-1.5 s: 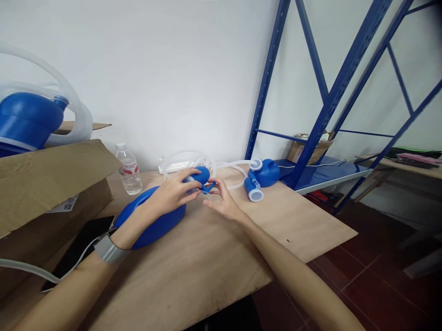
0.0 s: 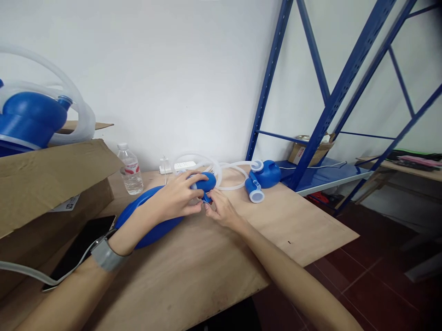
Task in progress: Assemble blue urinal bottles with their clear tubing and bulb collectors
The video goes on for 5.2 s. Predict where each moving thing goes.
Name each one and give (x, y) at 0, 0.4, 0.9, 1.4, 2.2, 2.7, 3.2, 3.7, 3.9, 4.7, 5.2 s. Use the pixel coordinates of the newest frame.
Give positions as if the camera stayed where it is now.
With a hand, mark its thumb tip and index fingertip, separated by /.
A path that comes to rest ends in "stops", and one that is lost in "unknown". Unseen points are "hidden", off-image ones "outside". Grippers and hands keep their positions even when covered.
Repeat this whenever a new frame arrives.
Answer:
blue urinal bottle: (150, 219) (150, 219) (150, 219) (150, 219) (151, 217) (166, 197) (166, 185) (162, 179) stops
wide blue bulb collector: (204, 182) (203, 184) (204, 181) (206, 183) (201, 190) (195, 190) (204, 185) (197, 184) (191, 181) (183, 181) (183, 181)
narrow blue bulb collector: (253, 188) (253, 188) (253, 188) (253, 188) (253, 188) (253, 188) (253, 188) (253, 188) (253, 188) (224, 209) (200, 208)
translucent white collector lid: (257, 197) (257, 197) (257, 197) (257, 197) (257, 197) (257, 197) (257, 197) (257, 197) (257, 197) (218, 221) (187, 213)
clear tubing with connector cap: (235, 170) (235, 170) (235, 170) (235, 170) (235, 170) (235, 170) (235, 170) (235, 170) (235, 170) (232, 173) (229, 178)
left hand: (202, 201)/(202, 201) (201, 200)/(198, 203) (206, 196)/(202, 198) (204, 197)/(211, 176) (170, 203)/(178, 178) (169, 173)/(169, 171) (184, 198)/(186, 179) (184, 191)/(181, 183) (190, 192)/(181, 182) (185, 199)/(187, 193) (189, 219)/(187, 201)
right hand: (206, 204)/(206, 204) (205, 203)/(206, 203) (208, 198)/(209, 201) (208, 200)/(208, 198) (209, 199)/(209, 188) (202, 201)/(203, 183) (209, 197)/(212, 180) (205, 205)/(206, 182) (219, 192)/(214, 179) (219, 204)/(218, 192) (199, 205)/(201, 190)

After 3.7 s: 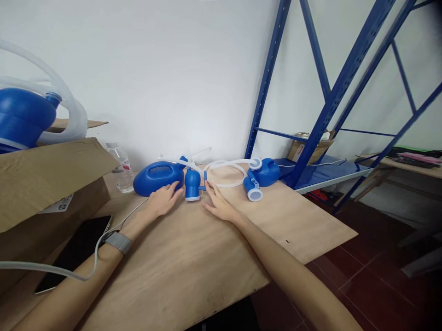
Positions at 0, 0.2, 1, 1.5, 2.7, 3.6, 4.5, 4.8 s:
wide blue bulb collector: (193, 184) (187, 181) (179, 181) stops
narrow blue bulb collector: (252, 188) (252, 188) (221, 208) (196, 208) (210, 202) (209, 203) (194, 217) (194, 217)
blue urinal bottle: (266, 172) (266, 172) (266, 172) (266, 172) (266, 172) (266, 172) (264, 173) (258, 191)
translucent white collector lid: (255, 195) (255, 195) (215, 220) (183, 213) (199, 207) (180, 212) (160, 215) (160, 215)
clear tubing with connector cap: (228, 168) (228, 168) (228, 172) (227, 177) (227, 177) (227, 177) (227, 177) (214, 183)
left hand: (180, 190)/(178, 182) (187, 192)/(178, 181) (182, 199)/(184, 192) (186, 219)/(184, 201) (172, 221)/(176, 207) (179, 218)/(178, 214) (192, 226)/(185, 211) (192, 226)/(185, 211)
right hand: (202, 204)/(204, 181) (216, 191)/(211, 178) (216, 204)/(215, 192) (196, 204)/(198, 190) (213, 194)/(214, 185) (211, 197)/(211, 186) (249, 176)/(247, 166) (235, 186)/(234, 174)

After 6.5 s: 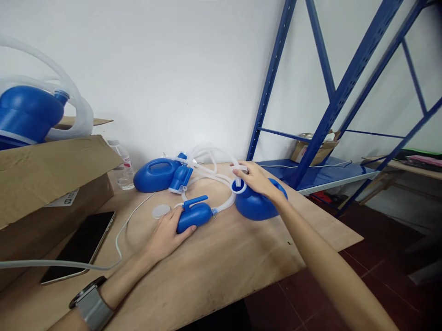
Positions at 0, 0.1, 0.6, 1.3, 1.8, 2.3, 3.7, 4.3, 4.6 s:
narrow blue bulb collector: (195, 216) (194, 215) (195, 216) (184, 212) (187, 223) stops
blue urinal bottle: (260, 200) (260, 200) (260, 200) (260, 200) (260, 200) (263, 216) (257, 199) stops
left hand: (194, 224)/(188, 209) (193, 224)/(188, 208) (194, 224)/(186, 207) (177, 211)/(170, 188) (234, 197)/(231, 202) (235, 201)/(229, 187) (233, 201)/(217, 203) (232, 205)/(218, 204) (231, 205)/(217, 204)
right hand: (231, 169)/(233, 169) (232, 173)/(230, 170) (258, 148)/(242, 160) (254, 150)/(238, 164) (243, 152)/(239, 171) (236, 165)/(245, 153) (222, 182)/(230, 179) stops

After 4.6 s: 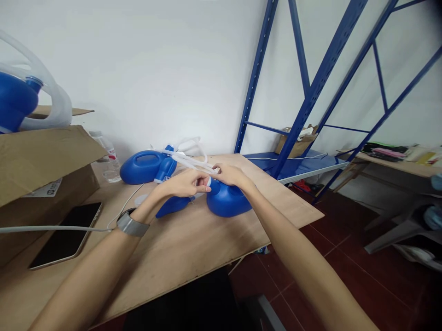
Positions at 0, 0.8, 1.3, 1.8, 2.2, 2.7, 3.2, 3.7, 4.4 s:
narrow blue bulb collector: (172, 205) (174, 200) (170, 198) (174, 199) (174, 191) (192, 174) (185, 183) (188, 175) (192, 177)
white plastic ring: hidden hidden hidden hidden hidden (166, 197) (163, 190) (159, 181) (186, 171)
clear tubing with connector cap: (198, 164) (198, 167) (197, 174) stops
left hand: (213, 190)/(201, 189) (179, 196)/(174, 178) (161, 213)/(158, 204) (168, 208)/(168, 194) (164, 199)/(161, 185) (160, 197)/(160, 184) (168, 210)/(165, 213) (162, 181)/(160, 182) (194, 176)/(193, 161)
right hand: (207, 174)/(213, 169) (214, 168)/(218, 166) (169, 206)/(159, 184) (174, 211)/(175, 175) (171, 204)/(182, 166) (185, 187)/(201, 159) (181, 195)/(193, 164) (186, 183)/(198, 160) (189, 182)/(194, 162)

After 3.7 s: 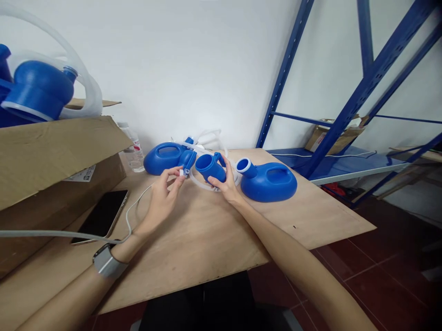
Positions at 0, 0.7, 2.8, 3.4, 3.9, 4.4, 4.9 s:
narrow blue bulb collector: (211, 168) (216, 171) (194, 193) (188, 194) (197, 190) (198, 193) (197, 200)
translucent white collector lid: (164, 192) (164, 192) (178, 194) (172, 196) (179, 187) (180, 195) (182, 206)
white plastic ring: (181, 173) (209, 164) hidden hidden hidden hidden hidden
left hand: (184, 173)/(181, 174) (218, 170)/(217, 153) (173, 173)/(187, 183) (171, 179)/(178, 182) (189, 179)/(189, 185) (193, 182)/(195, 186) (196, 187)/(192, 191)
right hand: (208, 177)/(220, 153) (211, 176)/(217, 155) (190, 207)/(196, 169) (185, 207)/(190, 176) (192, 203)/(198, 172) (193, 190)/(201, 175) (195, 187)/(201, 181)

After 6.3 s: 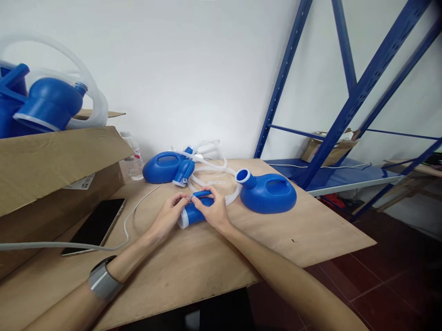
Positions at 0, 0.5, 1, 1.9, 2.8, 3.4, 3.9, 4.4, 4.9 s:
right hand: (192, 198)/(199, 193) (193, 198)/(199, 192) (194, 199)/(200, 193) (194, 200)/(200, 192) (198, 190)/(201, 193) (198, 188)/(200, 191) (200, 186)/(201, 190) (195, 192)/(200, 191) (194, 203)/(196, 195)

